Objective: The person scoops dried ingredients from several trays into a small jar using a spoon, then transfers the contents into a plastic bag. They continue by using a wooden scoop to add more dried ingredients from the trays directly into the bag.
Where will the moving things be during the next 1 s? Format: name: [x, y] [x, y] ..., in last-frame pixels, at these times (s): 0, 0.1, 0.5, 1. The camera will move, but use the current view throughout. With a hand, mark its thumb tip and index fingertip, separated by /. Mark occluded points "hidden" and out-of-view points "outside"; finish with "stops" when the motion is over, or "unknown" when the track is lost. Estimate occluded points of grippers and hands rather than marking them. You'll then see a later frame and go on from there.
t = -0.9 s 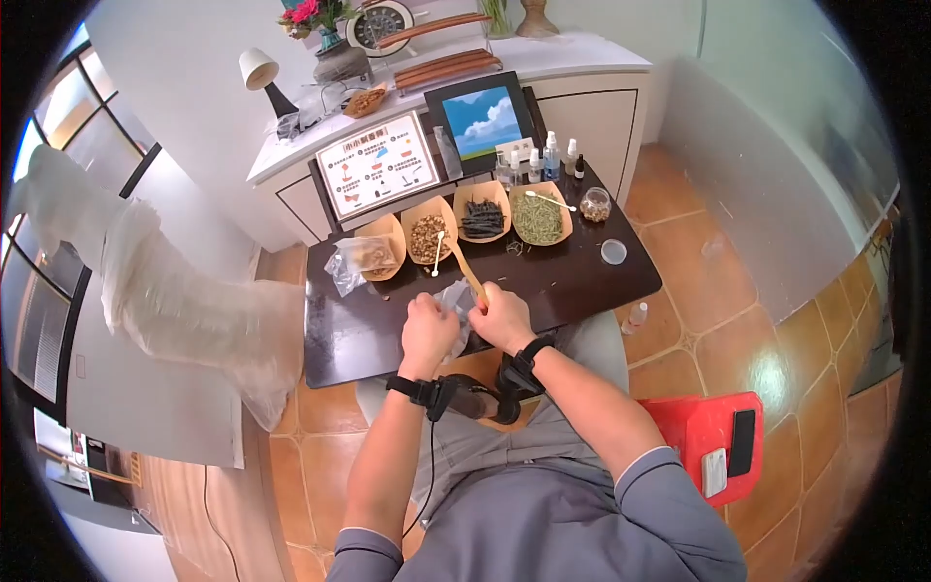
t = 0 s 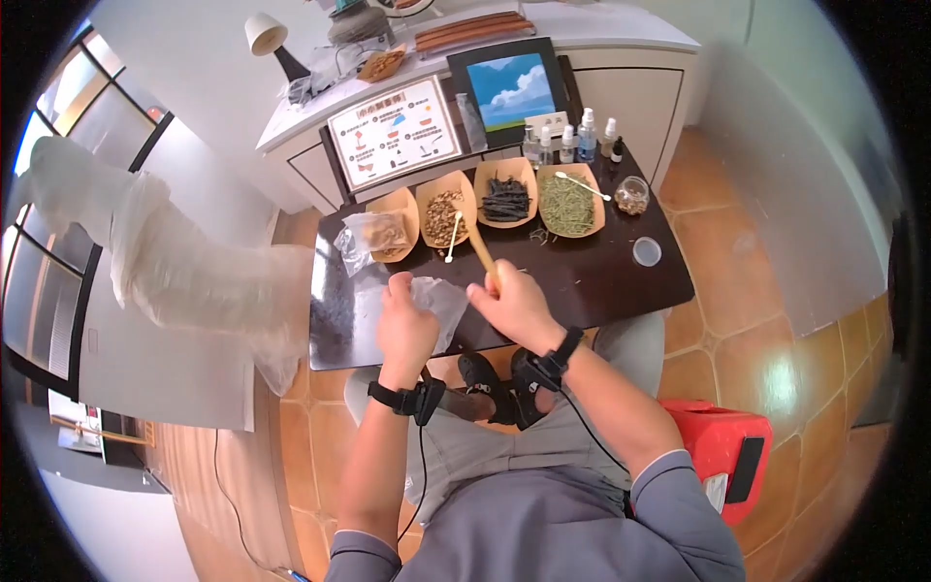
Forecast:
clear plastic bag: [436, 308] [439, 310] [455, 302] [476, 316]
wooden tongs: [482, 249] [483, 234] [449, 265] [457, 253]
left hand: [415, 311]/[407, 277] [418, 310]/[409, 277] [454, 302]/[437, 260] [480, 352]/[453, 261]
right hand: [468, 292]/[490, 292] [466, 284]/[485, 289] [458, 293]/[463, 302] [475, 286]/[457, 282]

